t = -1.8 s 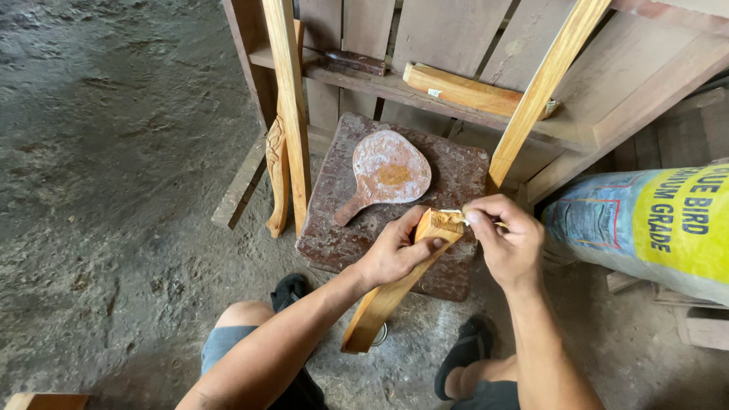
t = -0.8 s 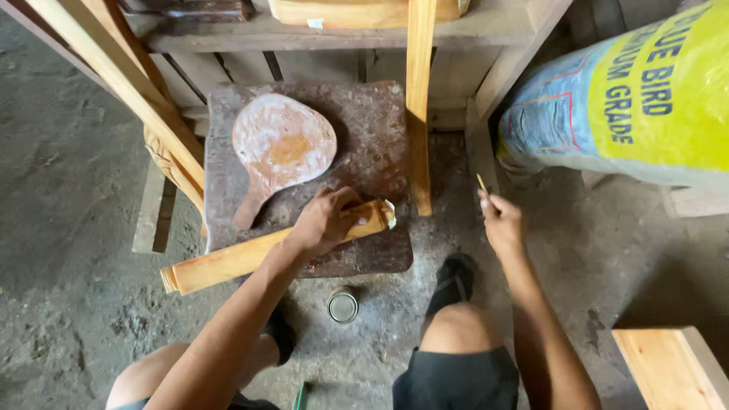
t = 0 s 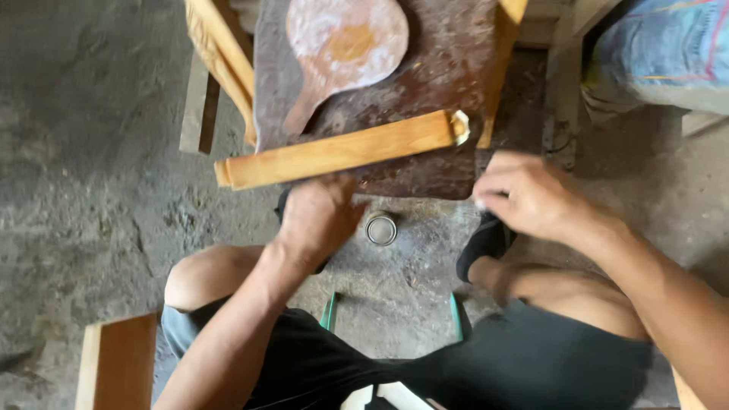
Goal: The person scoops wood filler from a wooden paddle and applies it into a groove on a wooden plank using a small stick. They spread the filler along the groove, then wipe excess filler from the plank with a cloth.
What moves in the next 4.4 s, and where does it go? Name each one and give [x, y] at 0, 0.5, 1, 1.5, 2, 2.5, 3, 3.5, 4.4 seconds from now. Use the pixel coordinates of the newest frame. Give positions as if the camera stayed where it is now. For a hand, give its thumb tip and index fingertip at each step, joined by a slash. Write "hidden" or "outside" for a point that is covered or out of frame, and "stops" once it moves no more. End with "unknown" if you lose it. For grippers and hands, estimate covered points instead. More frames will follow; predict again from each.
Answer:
curved wooden plank: [342, 151] [354, 156] [340, 166] [333, 150] stops
small flat applicator stick: [453, 198] [402, 237] [419, 229] [383, 41] [403, 29] [406, 47] [413, 73] stops
left hand: [368, 207]/[351, 193] [389, 161]/[369, 149] [391, 159]/[376, 147] [332, 109]/[325, 102] [334, 114]/[329, 106] [334, 116]/[319, 105] [389, 165]/[396, 131] [395, 165]/[409, 136] [439, 201]/[433, 201]
right hand: [474, 205]/[472, 200] [412, 237]/[410, 236] [441, 236]/[430, 228] [411, 56]/[392, 46] [433, 41]/[421, 28] [435, 43]/[430, 35] [490, 173]/[493, 166] [435, 142]/[440, 142] [464, 207]/[460, 194]

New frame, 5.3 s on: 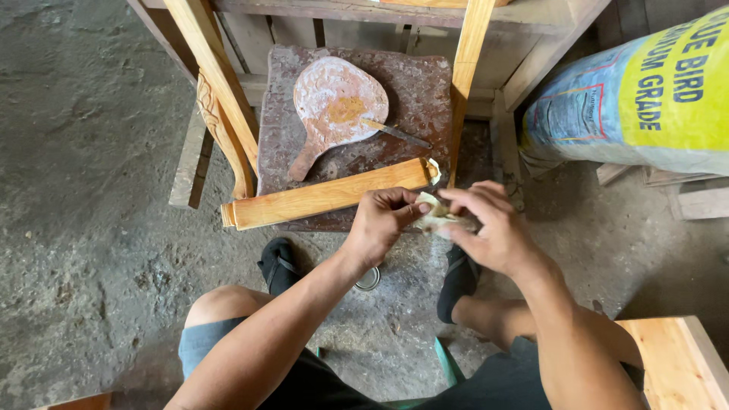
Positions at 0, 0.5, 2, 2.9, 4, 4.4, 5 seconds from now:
small pale cloth scrap: [439, 215] [439, 219] [453, 215] [449, 178] [444, 163] [445, 160] [443, 154]
left hand: [425, 210]/[426, 211] [425, 215]/[431, 214] [452, 212]/[447, 218] [404, 208]/[385, 173] [405, 201]/[385, 168] [401, 200]/[385, 161] [399, 196]/[384, 158]
right hand: [446, 225]/[449, 204] [445, 221]/[447, 224] [491, 249]/[500, 228] [452, 172]/[451, 168] [439, 166]/[445, 163] [443, 162]/[446, 164] [441, 160]/[442, 158]

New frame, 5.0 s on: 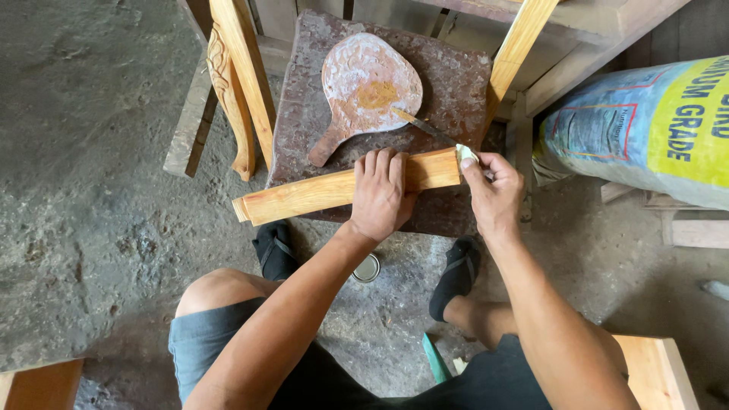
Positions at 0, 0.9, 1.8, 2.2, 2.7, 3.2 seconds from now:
curved wooden plank: [349, 187] [352, 187] [402, 118] outside hidden hidden
small pale cloth scrap: [466, 155] [467, 151] [342, 52] outside hidden hidden
left hand: [414, 192]/[405, 151] [413, 192]/[405, 151] [423, 105]/[399, 88] [418, 150]/[378, 91] [379, 122]/[359, 86] [371, 103]/[354, 60]
right hand: [464, 161]/[464, 158] [466, 155]/[466, 152] [427, 181]/[448, 154] outside unknown

